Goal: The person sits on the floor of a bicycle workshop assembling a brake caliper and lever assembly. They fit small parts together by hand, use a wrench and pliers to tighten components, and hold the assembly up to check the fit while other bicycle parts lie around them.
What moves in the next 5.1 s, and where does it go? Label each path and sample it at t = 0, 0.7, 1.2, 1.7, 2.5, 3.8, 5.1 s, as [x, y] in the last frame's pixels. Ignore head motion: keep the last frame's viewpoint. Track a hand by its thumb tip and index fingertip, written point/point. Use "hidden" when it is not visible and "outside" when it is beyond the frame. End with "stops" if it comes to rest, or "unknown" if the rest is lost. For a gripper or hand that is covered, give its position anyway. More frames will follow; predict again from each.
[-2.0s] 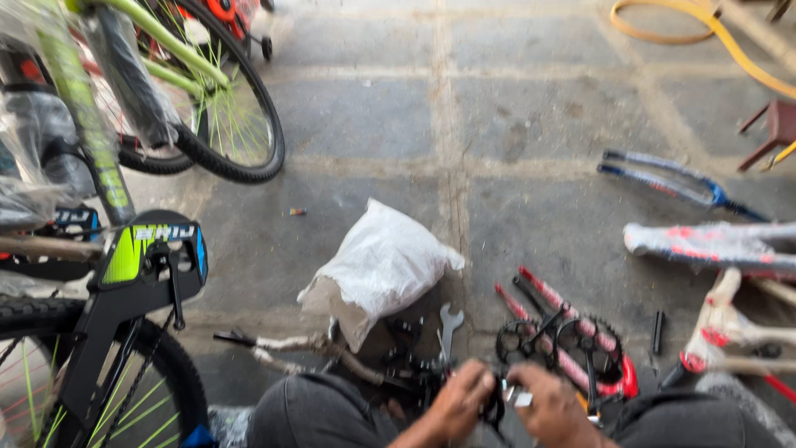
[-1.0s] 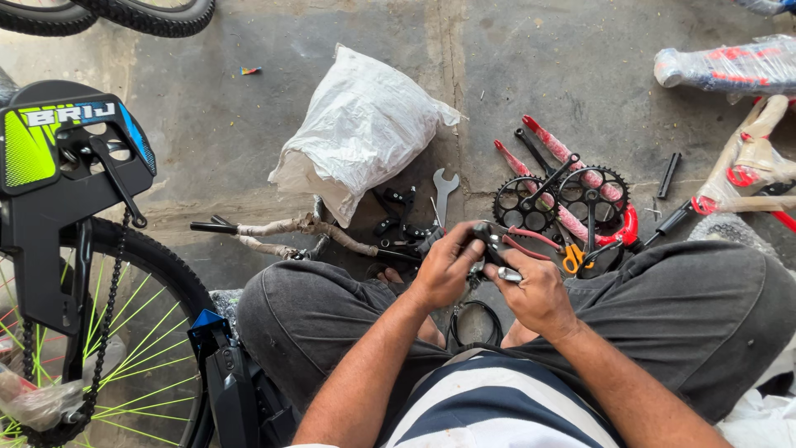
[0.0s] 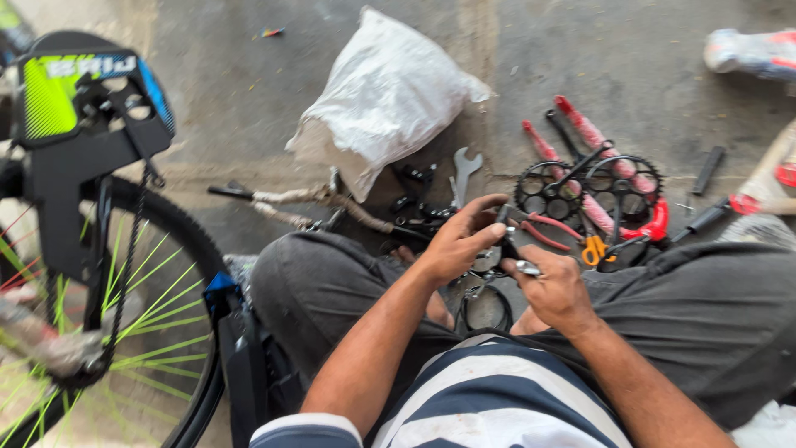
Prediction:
black brake caliper with silver pivot bolt: [502, 236] [488, 252] [502, 252] [505, 251] [497, 250] [506, 223] [497, 219]
silver offset ring wrench: [527, 268] [513, 279] [541, 255] [533, 253] [524, 260] [542, 232] [522, 261]
left hand: [501, 228]/[507, 202] [494, 223]/[502, 218] [504, 232]/[515, 233] [503, 241]/[511, 239] [491, 252]/[503, 233] [501, 227]/[505, 208] [495, 211]/[497, 198]
right hand: [507, 265]/[517, 258] [500, 275]/[498, 263] [509, 251]/[520, 255] [509, 256]/[522, 261] [501, 266]/[502, 256] [516, 221]/[516, 236] [502, 221]/[502, 227]

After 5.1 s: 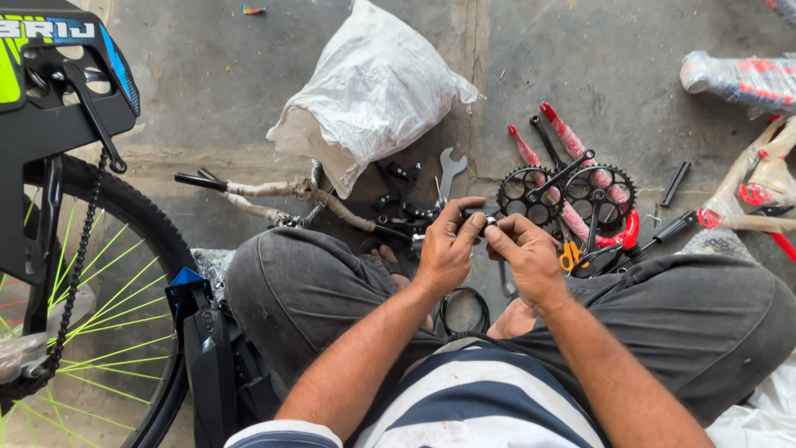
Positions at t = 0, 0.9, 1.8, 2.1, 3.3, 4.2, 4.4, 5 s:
silver offset ring wrench: [505, 268] [500, 226] [497, 218] [496, 216] [499, 220] [595, 199] [581, 198] [586, 202]
left hand: [481, 216]/[483, 203] [483, 215]/[486, 202] [482, 211]/[481, 201] [481, 197]/[480, 187] [481, 200]/[479, 193] [486, 212]/[488, 201] [488, 221]/[488, 208] [503, 230]/[498, 215]
right hand: [488, 226]/[487, 232] [496, 231]/[502, 230] [490, 228]/[493, 228] [494, 222]/[501, 226] [492, 223]/[497, 226] [502, 236]/[517, 239] [507, 247]/[516, 246] [513, 248]/[522, 245]

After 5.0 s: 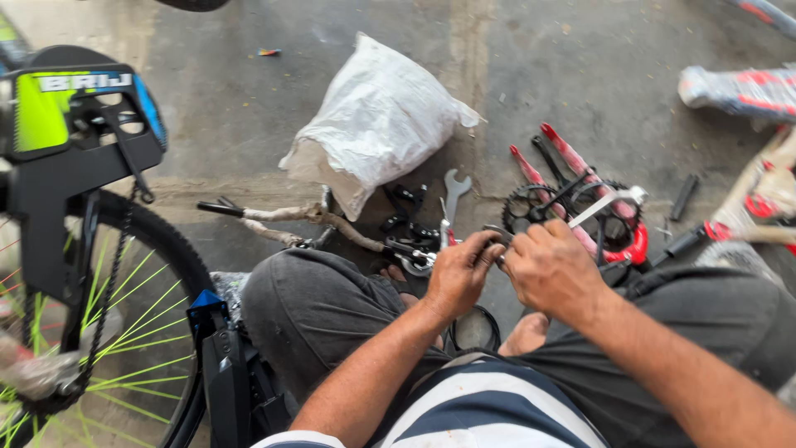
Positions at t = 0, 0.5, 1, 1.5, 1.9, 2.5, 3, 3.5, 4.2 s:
black brake caliper with silver pivot bolt: [493, 249] [483, 248] [464, 241] [448, 240] [458, 246] [488, 260] [502, 246] [503, 249] [496, 244]
silver offset ring wrench: [577, 220] [581, 255] [578, 262] [548, 269] [525, 274] [492, 282] stops
left hand: [501, 249]/[496, 235] [496, 242]/[495, 237] [466, 216]/[474, 214] [418, 200]/[440, 199] [435, 199]/[438, 193] [481, 261]/[486, 237] [478, 241]/[489, 237] [487, 263]/[484, 246] [482, 255]/[478, 242]
right hand: [512, 266]/[520, 263] [501, 267]/[514, 268] [498, 266]/[511, 264] [479, 268]/[487, 233] [474, 278]/[475, 237] [510, 280]/[495, 245] [522, 256]/[512, 237] [523, 260]/[520, 238] [525, 262]/[523, 240]

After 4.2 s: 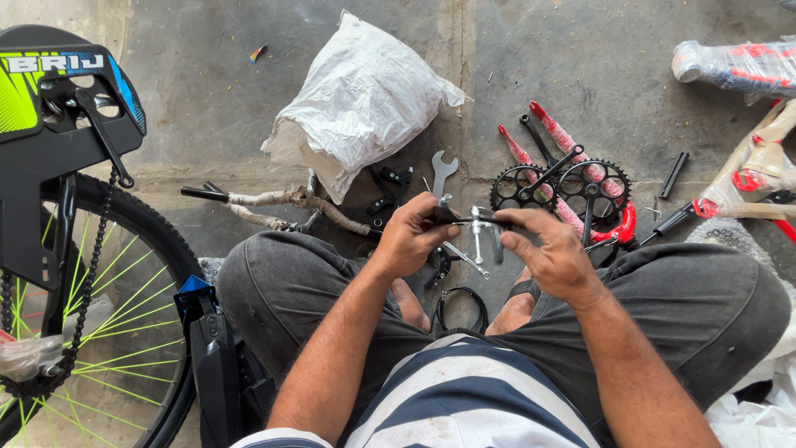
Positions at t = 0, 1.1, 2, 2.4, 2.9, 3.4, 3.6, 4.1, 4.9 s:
black brake caliper with silver pivot bolt: [473, 220] [470, 207] [430, 203] [438, 206] [445, 206] [456, 214] [436, 202] [440, 190] [455, 199]
left hand: [460, 233]/[456, 219] [453, 210]/[456, 196] [453, 227]/[429, 174] [450, 237]/[452, 184] [457, 243]/[461, 186] [466, 250]/[468, 193] [450, 241]/[453, 182] [453, 224]/[451, 166] [470, 242]/[463, 174]
right hand: [500, 238]/[499, 216] [502, 225]/[499, 216] [428, 267]/[460, 207] [485, 213]/[485, 198] [472, 225]/[478, 217] [476, 207]/[481, 216] [477, 193]/[481, 192] [440, 270]/[434, 253] [510, 204]/[506, 212]

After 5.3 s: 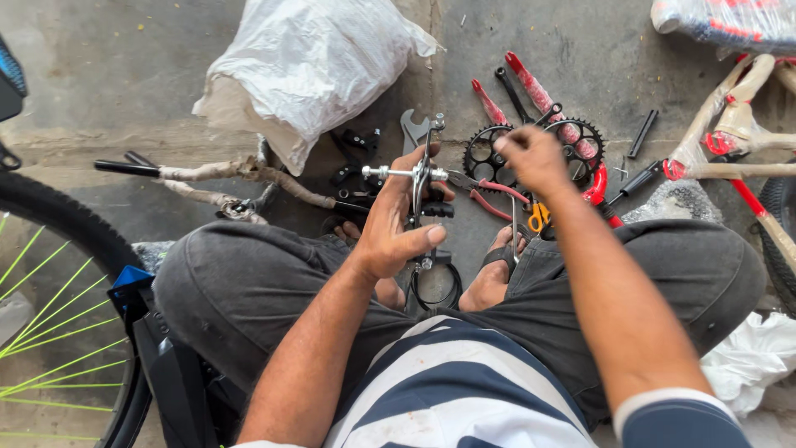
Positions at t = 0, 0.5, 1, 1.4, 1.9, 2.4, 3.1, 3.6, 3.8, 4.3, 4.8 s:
black brake caliper with silver pivot bolt: [419, 180] [441, 169] [446, 171] [449, 182] [458, 190] [477, 214] [452, 191] [425, 171] [437, 170] [445, 165] [452, 171]
silver offset ring wrench: [515, 227] [516, 205] [513, 190] [550, 98] [612, 244] [546, 171] [528, 242] [488, 163] [479, 135] [469, 120] [583, 51]
red-handled screwdriver: [449, 178] [425, 160] stops
left hand: [441, 236]/[434, 147] [456, 217]/[448, 145] [465, 218]/[453, 145] [464, 232]/[456, 154] [469, 244]/[459, 158] [481, 275]/[483, 178] [464, 241]/[456, 155] [446, 222]/[438, 141] [453, 218]/[445, 144] [461, 208]/[447, 142] [467, 221]/[454, 142]
right hand: [491, 138]/[498, 135] [509, 217]/[511, 209] [492, 217]/[502, 206] [508, 171]/[502, 169] [527, 208]/[516, 202] [542, 160]/[527, 162] [526, 189]/[531, 183] [481, 209]/[489, 189] [485, 181]/[485, 172] [461, 178]/[475, 177] [553, 133]/[541, 147]

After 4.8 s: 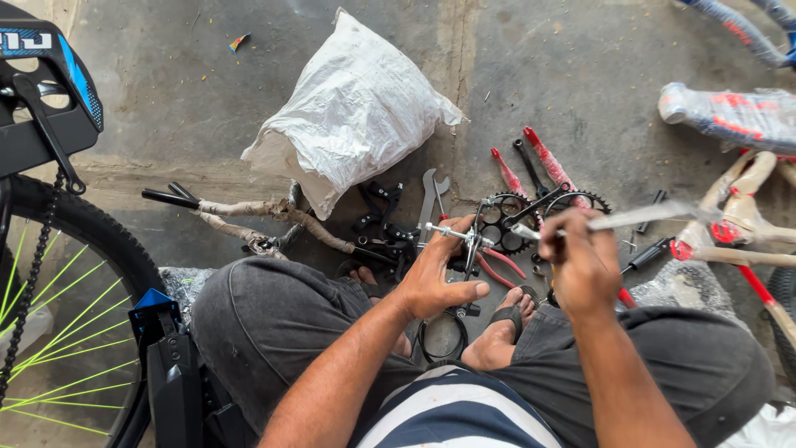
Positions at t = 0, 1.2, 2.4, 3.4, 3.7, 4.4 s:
black brake caliper with silver pivot bolt: [471, 243] [504, 288] [499, 287] [416, 221] [206, 241] hidden
silver offset ring wrench: [603, 223] [583, 229] [604, 233] [530, 237] [476, 258] [428, 283]
left hand: [483, 293]/[475, 214] [501, 350]/[509, 255] [498, 351]/[502, 251] [425, 249]/[429, 195] [257, 289]/[204, 212] [246, 333]/[237, 318]
right hand: [568, 217]/[556, 228] [570, 237]/[549, 253] [583, 244]/[555, 270] [507, 248]/[501, 257] [473, 273]/[483, 273] [417, 297]/[420, 283]

